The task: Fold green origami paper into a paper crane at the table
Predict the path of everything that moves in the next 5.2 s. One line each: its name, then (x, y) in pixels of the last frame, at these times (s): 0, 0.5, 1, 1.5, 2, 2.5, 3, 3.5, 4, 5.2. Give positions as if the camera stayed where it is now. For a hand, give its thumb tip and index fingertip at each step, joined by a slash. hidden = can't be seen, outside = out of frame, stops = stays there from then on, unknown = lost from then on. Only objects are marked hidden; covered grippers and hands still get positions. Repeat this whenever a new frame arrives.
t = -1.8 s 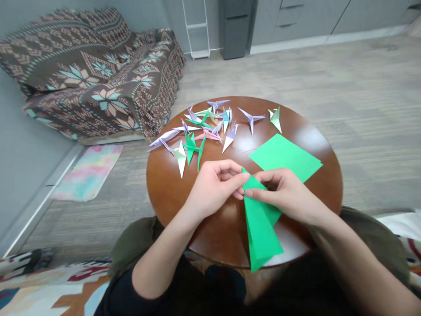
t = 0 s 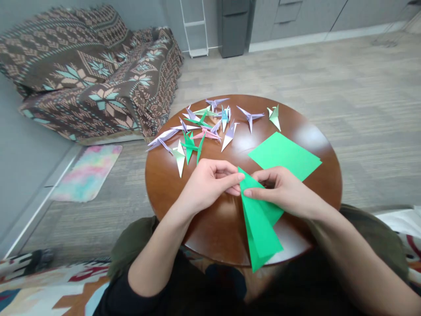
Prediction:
folded green origami paper: (259, 219) (251, 210) (251, 205) (248, 203) (253, 211) (254, 205) (263, 167) (235, 169) (248, 176) (257, 193)
left hand: (257, 182)/(243, 181) (250, 170)/(238, 174) (248, 181)/(242, 184) (250, 191)/(249, 189) (225, 183)/(227, 183) (243, 193)/(236, 188) (261, 183)/(252, 163) (238, 162)/(245, 164) (241, 168)/(243, 162) (249, 180)/(232, 173)
right hand: (240, 196)/(259, 200) (240, 195)/(250, 200) (243, 195)/(246, 198) (245, 196)/(249, 200) (248, 207)/(260, 210) (249, 199)/(255, 203) (280, 174)/(267, 174) (246, 179)/(241, 187) (255, 172)/(261, 177) (256, 179)/(262, 193)

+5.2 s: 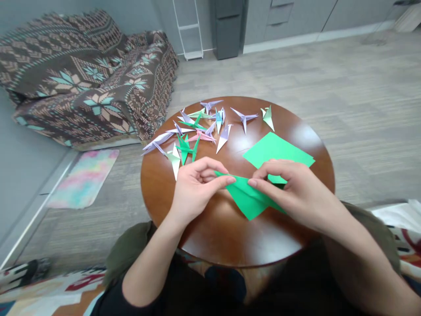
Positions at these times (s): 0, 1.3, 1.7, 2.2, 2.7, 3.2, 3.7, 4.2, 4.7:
folded green origami paper: (250, 195) (248, 199) (249, 200) (250, 202) (246, 201) (243, 196) (242, 200) (252, 213) (254, 218)
left hand: (242, 182)/(225, 176) (242, 185)/(236, 185) (232, 176)/(225, 183) (233, 180)/(230, 181) (240, 183)/(235, 186) (247, 193)/(244, 187) (246, 202)/(243, 195) (230, 193)/(229, 193) (221, 189)/(221, 191)
right hand: (249, 181)/(255, 194) (243, 190)/(252, 197) (244, 193)/(253, 202) (244, 194)/(253, 203) (242, 194)/(250, 201) (238, 189)/(248, 199) (238, 196)/(250, 204) (239, 206)/(255, 211) (242, 210)/(258, 213)

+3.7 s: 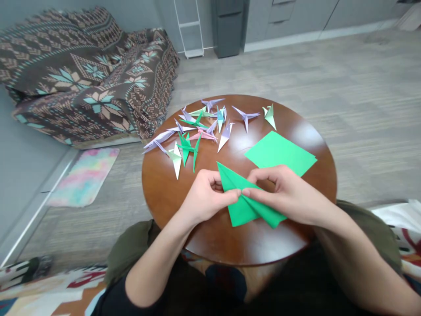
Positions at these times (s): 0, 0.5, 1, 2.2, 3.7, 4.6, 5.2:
folded green origami paper: (245, 199) (255, 212) (257, 217) (228, 184) (226, 176) (227, 178) (223, 174)
left hand: (248, 201)/(245, 193) (232, 192)/(231, 192) (223, 188)/(223, 190) (224, 181)/(221, 169) (216, 171)/(213, 164) (227, 193)/(219, 146) (209, 164)/(208, 160)
right hand: (240, 195)/(253, 203) (242, 205)/(258, 210) (245, 209)/(260, 212) (246, 162)/(250, 170) (239, 184)/(237, 160) (243, 176)/(238, 166) (246, 174)/(242, 166)

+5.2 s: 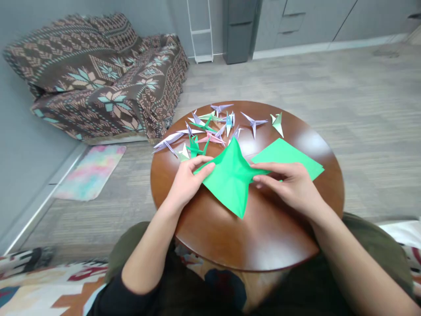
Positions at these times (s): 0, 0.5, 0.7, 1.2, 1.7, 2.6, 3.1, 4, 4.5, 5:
folded green origami paper: (231, 177) (238, 168) (239, 167) (238, 180) (240, 186) (237, 183) (243, 180) (249, 188) (246, 182) (251, 185)
left hand: (218, 166)/(216, 163) (230, 196)/(232, 159) (228, 181)/(226, 162) (229, 181)/(230, 175) (241, 186)/(238, 172) (240, 179)/(233, 177) (240, 185)/(236, 180) (248, 195)/(243, 165) (245, 190)/(238, 170) (248, 194)/(247, 187)
right hand: (254, 178)/(250, 170) (258, 170)/(260, 167) (256, 174)/(260, 170) (249, 184)/(246, 174) (245, 185)/(240, 185) (255, 172)/(255, 166) (254, 175)/(260, 173) (253, 179)/(257, 172) (258, 173)/(258, 171) (264, 172)/(259, 173)

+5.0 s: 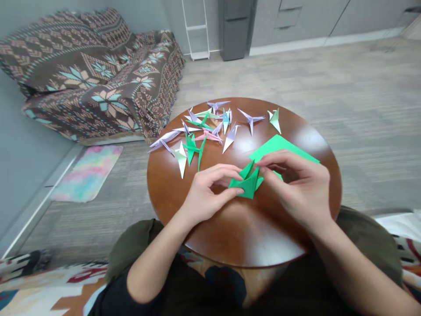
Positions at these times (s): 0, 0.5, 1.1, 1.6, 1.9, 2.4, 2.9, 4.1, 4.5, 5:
folded green origami paper: (247, 182) (244, 180) (236, 166) (243, 192) (240, 197) (235, 198) (231, 194) (238, 201) (235, 202) (232, 197)
left hand: (245, 191)/(244, 184) (241, 185)/(240, 181) (233, 176)/(225, 169) (244, 191)/(238, 160) (241, 188)/(239, 181) (241, 181)/(224, 172) (232, 170)/(212, 175) (239, 183)/(227, 179) (243, 186)/(233, 183) (241, 186)/(239, 185)
right hand: (260, 169)/(256, 169) (258, 169)/(255, 165) (251, 167)/(257, 164) (242, 178)/(247, 184) (240, 182)/(242, 179) (238, 182)/(243, 177) (237, 183)/(248, 183) (242, 180)/(246, 180) (239, 181)/(242, 183) (239, 183)/(241, 179)

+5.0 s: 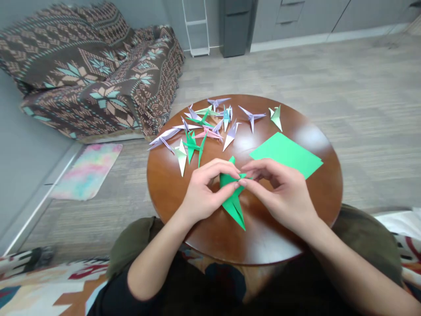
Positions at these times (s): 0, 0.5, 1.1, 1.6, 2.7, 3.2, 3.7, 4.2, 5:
folded green origami paper: (232, 195) (229, 194) (231, 190) (235, 193) (240, 188) (236, 199) (234, 195) stops
left hand: (241, 184)/(240, 182) (237, 184)/(236, 186) (233, 181)/(233, 186) (241, 184)/(238, 187) (240, 182)/(239, 182) (248, 191)/(241, 185) (244, 190)/(239, 188) (245, 189)/(240, 190) (246, 183)/(234, 185)
right hand: (240, 181)/(241, 177) (243, 184)/(239, 184) (255, 172)/(252, 179) (245, 178)/(248, 184) (242, 178)/(251, 175) (237, 183)/(249, 187) (242, 176)/(246, 178) (234, 183)/(239, 189) (235, 182)/(242, 179)

